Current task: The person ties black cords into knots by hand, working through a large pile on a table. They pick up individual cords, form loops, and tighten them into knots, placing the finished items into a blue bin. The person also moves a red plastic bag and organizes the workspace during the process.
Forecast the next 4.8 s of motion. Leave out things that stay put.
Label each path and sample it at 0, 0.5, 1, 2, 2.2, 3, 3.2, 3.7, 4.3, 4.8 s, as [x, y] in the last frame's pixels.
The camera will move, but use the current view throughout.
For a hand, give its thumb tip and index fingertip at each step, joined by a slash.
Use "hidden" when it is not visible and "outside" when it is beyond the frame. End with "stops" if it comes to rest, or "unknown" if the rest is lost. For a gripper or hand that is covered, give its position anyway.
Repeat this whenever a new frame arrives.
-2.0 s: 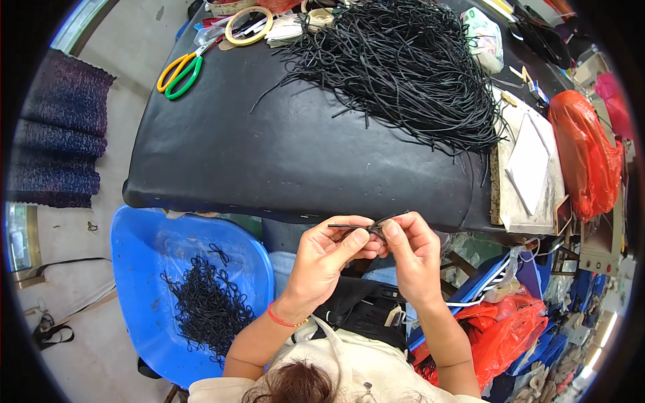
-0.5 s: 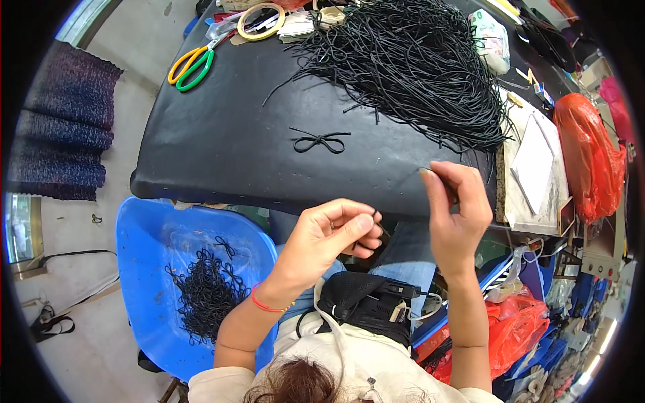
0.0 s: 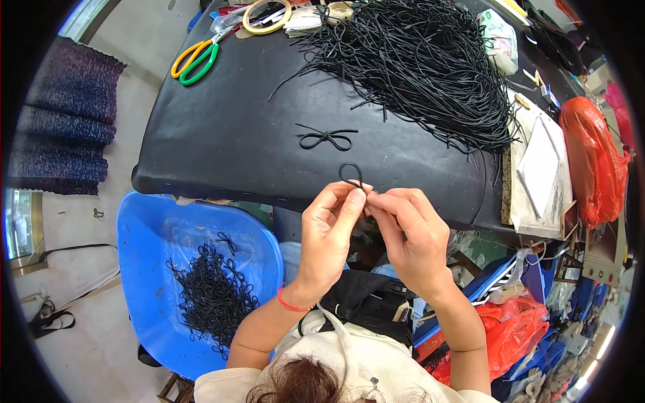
black cord: [360, 187] [374, 204] [380, 216] [381, 205] [386, 213] [384, 235] [388, 233] [384, 217] [379, 210] [385, 232]
left hand: [354, 190]/[364, 185] [368, 209]/[376, 207] [370, 228]/[380, 212] [371, 215]/[371, 200] [374, 226]/[376, 216] [375, 244]/[376, 240] [381, 243]/[388, 237] [380, 225]/[382, 222] [365, 208]/[374, 205] [382, 227]/[392, 227]
right hand: [382, 210]/[380, 194] [388, 214]/[387, 200] [403, 208]/[400, 195] [380, 217]/[387, 216] [380, 216]/[383, 211] [390, 216]/[391, 231] [396, 211]/[400, 229] [396, 211]/[391, 214] [386, 228]/[380, 217] [394, 214]/[385, 210]

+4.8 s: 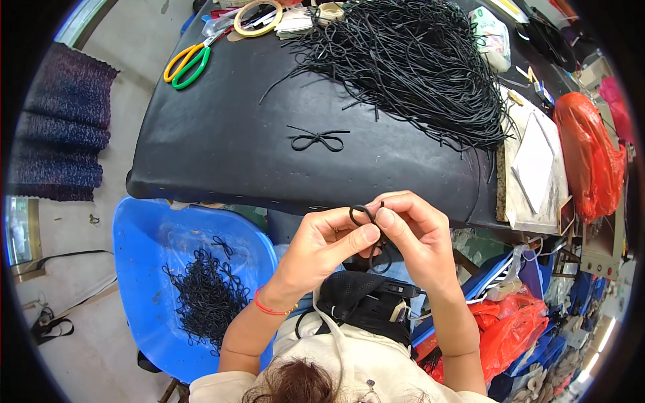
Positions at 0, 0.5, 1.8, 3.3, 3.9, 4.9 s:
black cord: [376, 232] [377, 233] [313, 119] stops
black cord: hidden hidden hidden [346, 200] [363, 213] [359, 202]
left hand: [373, 227]/[384, 227] [369, 228]/[378, 228] [282, 157]/[270, 129] [339, 200]/[350, 202] [351, 224]/[363, 190] [352, 217]/[342, 199]
right hand: [385, 213]/[376, 209] [391, 197]/[378, 203] [419, 121]/[419, 112] [366, 206]/[366, 194] [374, 212]/[369, 204] [360, 211]/[373, 202]

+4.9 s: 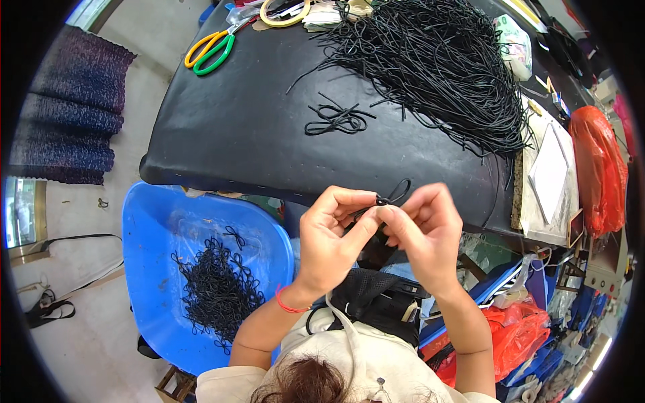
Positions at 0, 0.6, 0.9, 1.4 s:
black cord: [385, 200] [399, 228] [386, 235] [404, 231]
left hand: [377, 215]/[369, 197] [394, 246]/[391, 231] [390, 240]/[385, 230] [390, 247]/[399, 237]
right hand: [386, 210]/[399, 202] [400, 202]/[401, 206] [393, 214]/[394, 226] [410, 199]/[414, 222]

